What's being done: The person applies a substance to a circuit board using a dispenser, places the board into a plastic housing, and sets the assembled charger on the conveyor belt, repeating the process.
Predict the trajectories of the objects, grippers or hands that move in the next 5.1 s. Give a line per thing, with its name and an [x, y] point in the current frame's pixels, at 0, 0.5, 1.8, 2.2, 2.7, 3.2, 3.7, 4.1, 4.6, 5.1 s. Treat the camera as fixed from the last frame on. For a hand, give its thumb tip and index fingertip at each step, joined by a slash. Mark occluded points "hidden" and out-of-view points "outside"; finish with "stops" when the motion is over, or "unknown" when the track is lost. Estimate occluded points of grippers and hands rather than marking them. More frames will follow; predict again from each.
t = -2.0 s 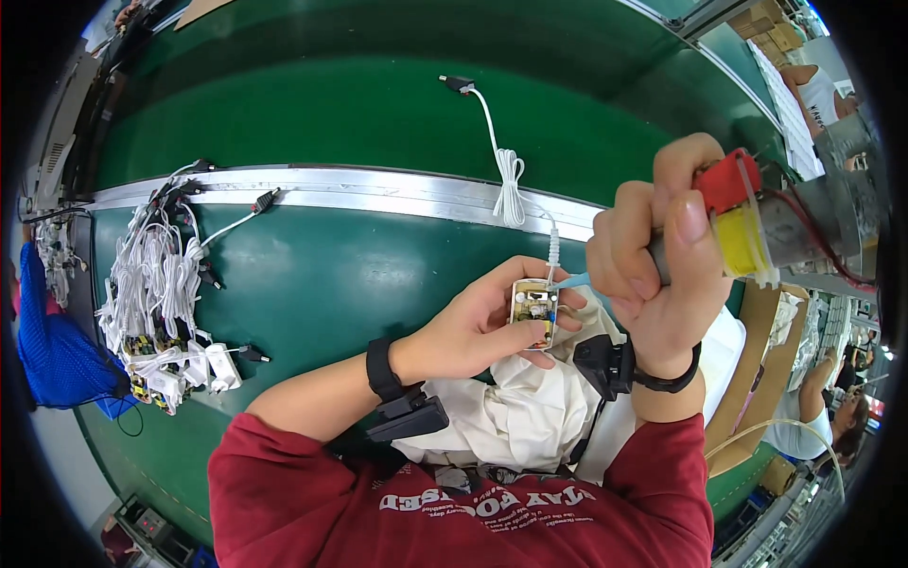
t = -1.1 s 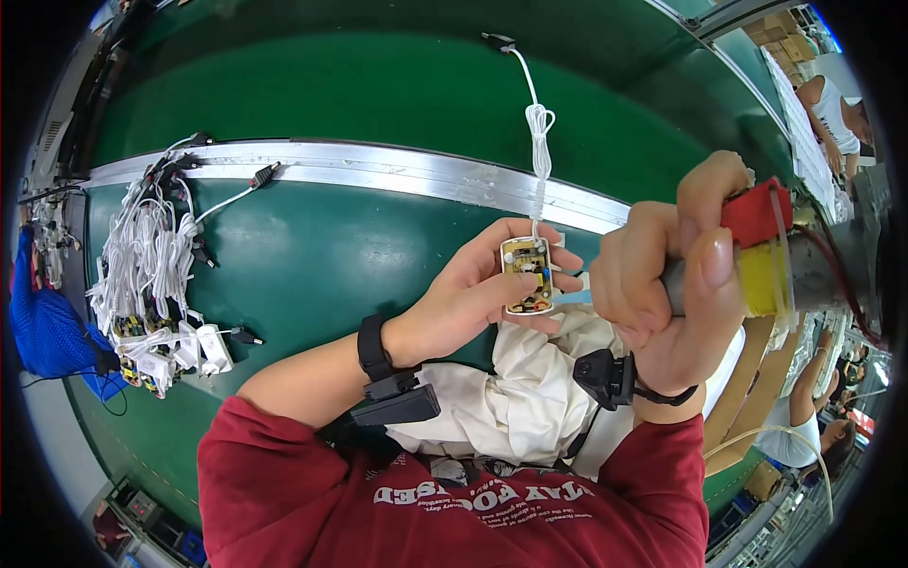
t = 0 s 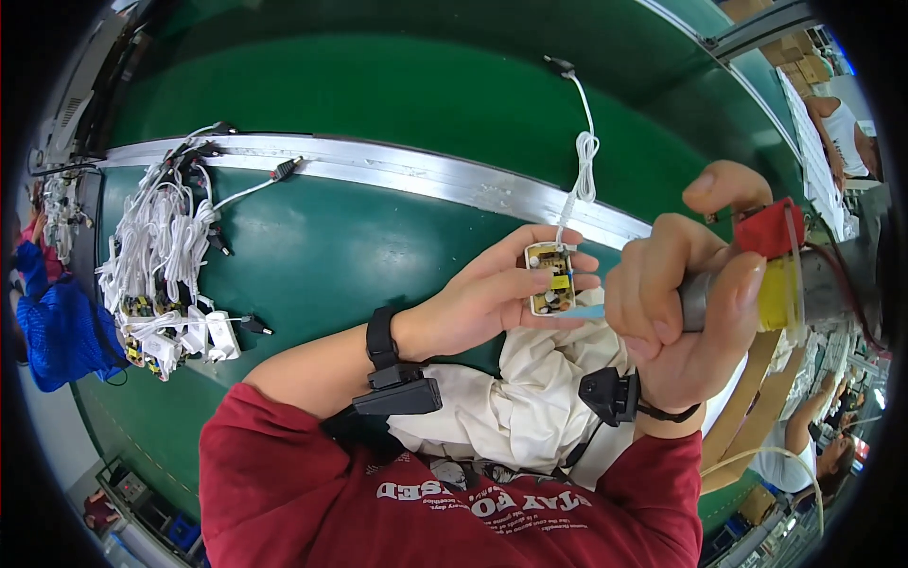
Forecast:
glue dispenser with blue nozzle: [773, 294] [762, 295] [758, 269] [753, 266] [753, 277] [750, 279] [759, 258] [754, 259] [748, 275] [757, 277]
white charger with cable: [549, 278] hidden [623, 134] stops
white charger with cable: hidden hidden [88, 372] [174, 351] hidden [445, 121] [557, 306] [554, 304] [540, 275] [547, 273]
left hand: [550, 267]/[577, 233] [608, 114]/[609, 76] [72, 258]/[85, 269] [251, 263]/[230, 224] [37, 247]/[67, 186] [486, 64]/[488, 45] [562, 314]/[586, 268] [561, 316]/[585, 270] [542, 273]/[565, 234] [543, 268]/[569, 234]
right hand: [758, 271]/[692, 186] [752, 240]/[687, 189] [732, 211]/[683, 190] [729, 207]/[678, 192] [727, 221]/[676, 201] [717, 229]/[667, 213] [736, 202]/[690, 195] [731, 201]/[686, 200] [724, 231]/[677, 217] [728, 219]/[679, 200]

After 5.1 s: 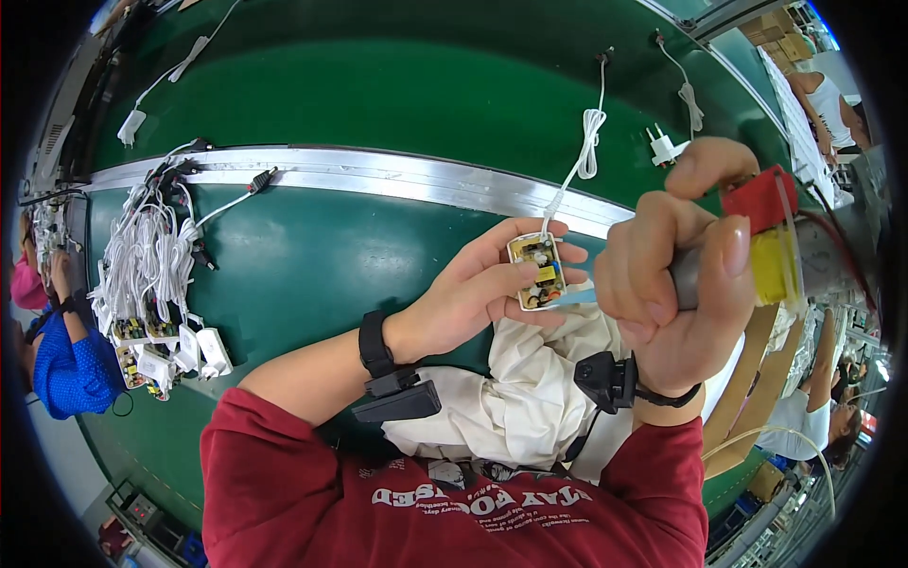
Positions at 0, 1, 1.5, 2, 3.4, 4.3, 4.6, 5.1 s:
glue dispenser with blue nozzle: [770, 266] [765, 271] [752, 251] [752, 245] [751, 229] [763, 244] [745, 246] [768, 209]
white charger with cable: [538, 271] [617, 108] [645, 151] stops
white charger with cable: hidden hidden hidden [129, 331] [195, 311] [196, 282] stops
left hand: [534, 266]/[561, 229] [627, 130]/[648, 84] [288, 181]/[266, 137] [132, 335]/[111, 327] [197, 316]/[174, 297] unknown
right hand: [736, 200]/[679, 183] [763, 220]/[678, 147] [728, 190]/[663, 153] [719, 180]/[659, 155] [714, 173]/[663, 154] [728, 187]/[677, 166] [712, 188]/[658, 172] [739, 145]/[692, 144]

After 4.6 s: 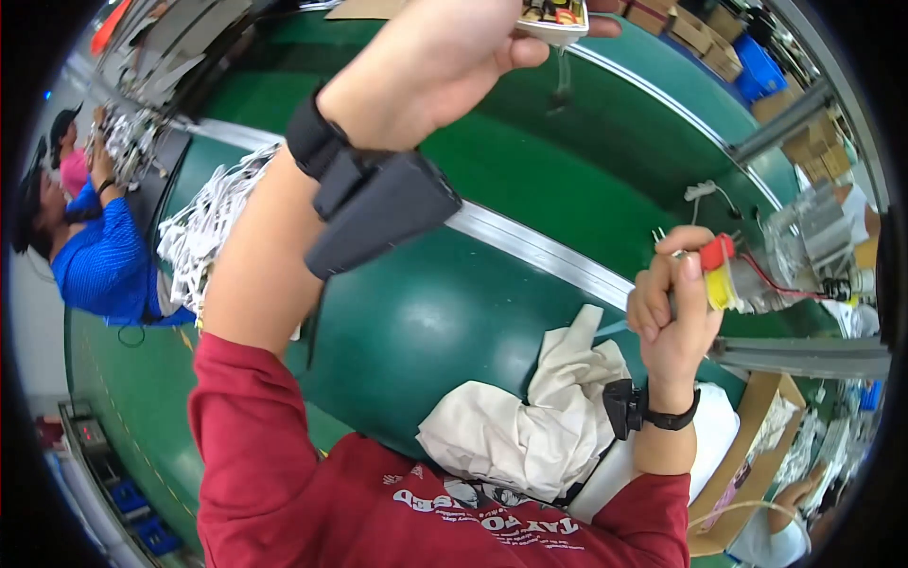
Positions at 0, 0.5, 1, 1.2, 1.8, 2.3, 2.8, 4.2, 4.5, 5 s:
glue dispenser with blue nozzle: [719, 287] [739, 270] [726, 271] [726, 268] [720, 278] [707, 277] [721, 277] [727, 262] [721, 264] [724, 270]
white charger with cable: [553, 17] [612, 308] [600, 307] [598, 305] [594, 277] [596, 278] [628, 232] [740, 330] stops
white charger with cable: [353, 116] [353, 116] [353, 116] [353, 116] [353, 116] [353, 116] [353, 116] [583, 332] [583, 333] [579, 318]
left hand: outside [593, 335]/[607, 315] [591, 348]/[613, 319] [587, 344]/[610, 316] [583, 313]/[601, 292] [586, 312]/[608, 291] [642, 283]/[659, 246] [591, 346]/[606, 316] [588, 350]/[609, 317] [582, 334]/[601, 307]
right hand: [698, 251]/[670, 244] [720, 230]/[696, 233] [706, 232]/[687, 247] [708, 231]/[688, 242] [696, 245]/[678, 254] [686, 259]/[667, 259] [718, 260]/[679, 226] [710, 226]/[687, 230] [702, 229]/[683, 240] [708, 234]/[683, 240]

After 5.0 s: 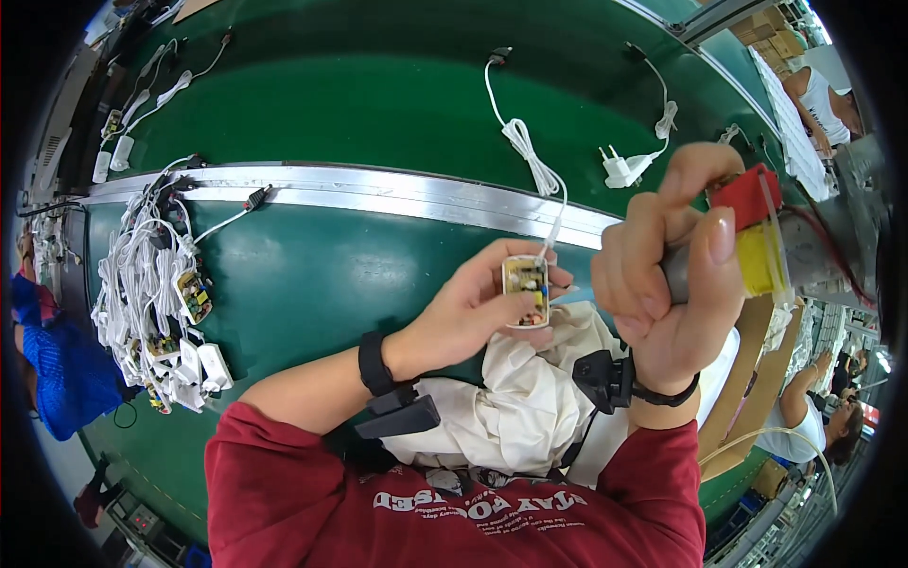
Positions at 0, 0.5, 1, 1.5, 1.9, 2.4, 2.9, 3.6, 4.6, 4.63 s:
glue dispenser with blue nozzle: [756, 260] [738, 275] [722, 292] [743, 286] [734, 299] [737, 255] [738, 250] [739, 272] [751, 264] [756, 257]
white charger with cable: [525, 291] [520, 283] [533, 290] [534, 265] [564, 198] [587, 139] stops
white charger with cable: hidden hidden hidden hidden hidden hidden [108, 308] [85, 306] [430, 321] [457, 345]
left hand: [535, 304]/[554, 259] [521, 282]/[544, 244] [522, 282]/[553, 246] [537, 260]/[560, 218] [608, 130]/[617, 84] [176, 222]/[171, 180] [100, 304]/[99, 295] [76, 299]/[79, 312] [474, 217]/[484, 189] [488, 243]/[499, 212]
right hand: [733, 196]/[675, 191] [705, 227]/[655, 220] [685, 273]/[636, 234] [730, 259]/[653, 191] [715, 258]/[641, 206] [706, 203]/[644, 178] [699, 188]/[643, 177] [697, 207]/[637, 189] [713, 195]/[650, 183] [716, 191]/[656, 181]

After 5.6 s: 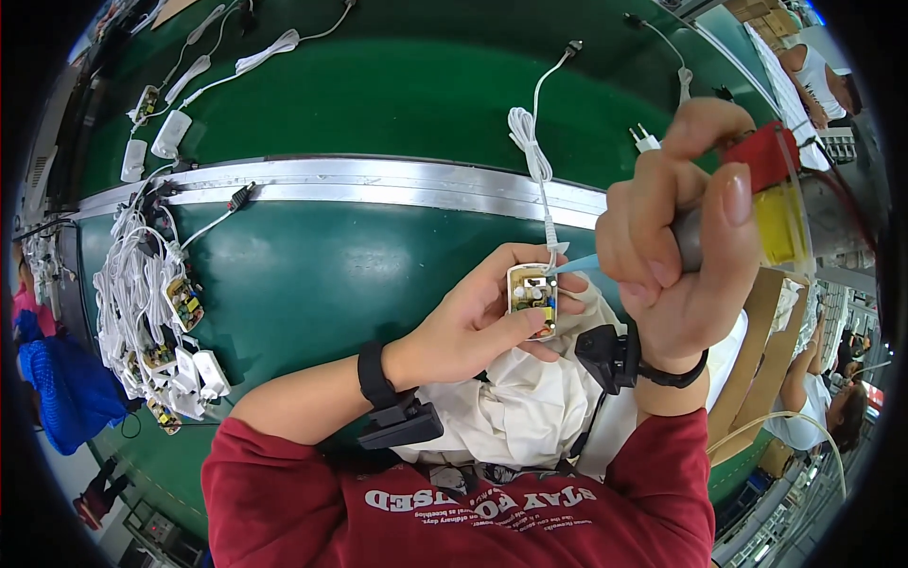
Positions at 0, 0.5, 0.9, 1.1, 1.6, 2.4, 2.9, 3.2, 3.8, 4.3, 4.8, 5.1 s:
glue dispenser with blue nozzle: [776, 224] [773, 264] [768, 278] [734, 287] [797, 270] [775, 272] [794, 224] [802, 193] [800, 197] [810, 211] [792, 223] [779, 251]
white charger with cable: [532, 301] [504, 275] [507, 274] [499, 274] [511, 253] [539, 55] stops
white charger with cable: [170, 133] [170, 133] [170, 133] [170, 133] [170, 133] [256, 98] [471, 146] [521, 266] [536, 298] [520, 270] [520, 265] [531, 268]
left hand: [542, 312]/[560, 259] [519, 274]/[541, 233] [520, 269]/[547, 230] [516, 266]/[545, 229] [535, 241]/[555, 200] [240, 93]/[220, 78] [490, 136]/[485, 133] [551, 281]/[545, 243] [548, 310]/[564, 253] [529, 277]/[545, 229] [520, 258]/[543, 219] [507, 250]/[549, 217]
right hand: [742, 148]/[686, 159] [749, 220]/[666, 201] [737, 235]/[637, 187] [733, 237]/[627, 177] [791, 246]/[675, 120] [746, 209]/[656, 152] [766, 152]/[681, 120] [778, 125]/[680, 87] [781, 130]/[689, 115] [784, 142]/[688, 128] [764, 185]/[667, 142] [771, 212]/[658, 160]

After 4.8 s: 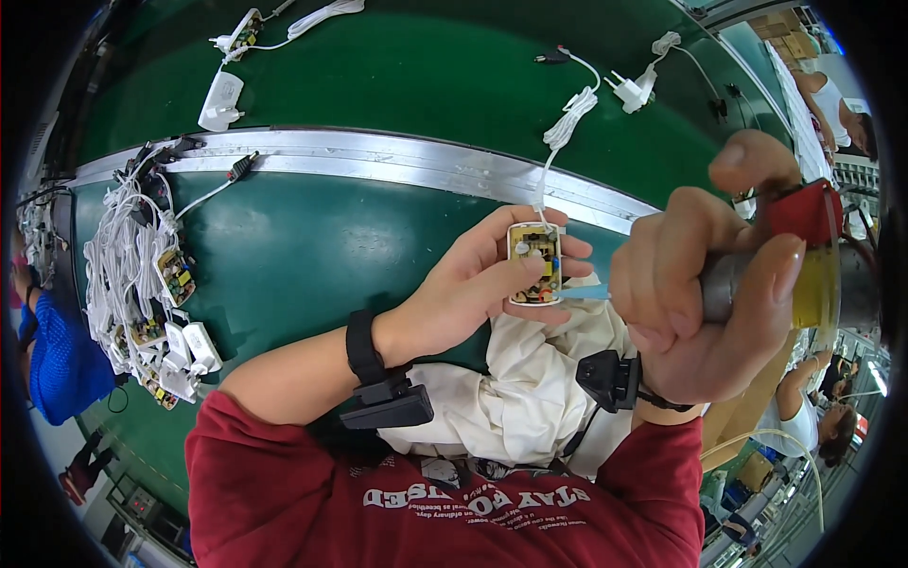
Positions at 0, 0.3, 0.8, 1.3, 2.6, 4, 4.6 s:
glue dispenser with blue nozzle: [813, 287] [800, 310] [813, 291] [804, 313] [809, 238] [811, 277] [822, 265]
white charger with cable: [535, 264] [547, 268] [564, 249] hidden [645, 89] stops
white charger with cable: [221, 101] [221, 101] [221, 101] [221, 101] [570, 294] [555, 237] [576, 225]
left hand: [538, 259]/[563, 220] [530, 250]/[569, 220] [559, 225]/[587, 196] [602, 105]/[598, 72] [559, 304]/[581, 252] [536, 251]/[569, 208] [554, 229]/[578, 194]
right hand: [799, 252]/[719, 187] [801, 278]/[711, 204] [794, 240]/[702, 171] [797, 258]/[702, 173] [786, 165]/[723, 157] [795, 224]/[714, 188] [805, 235]/[698, 151]

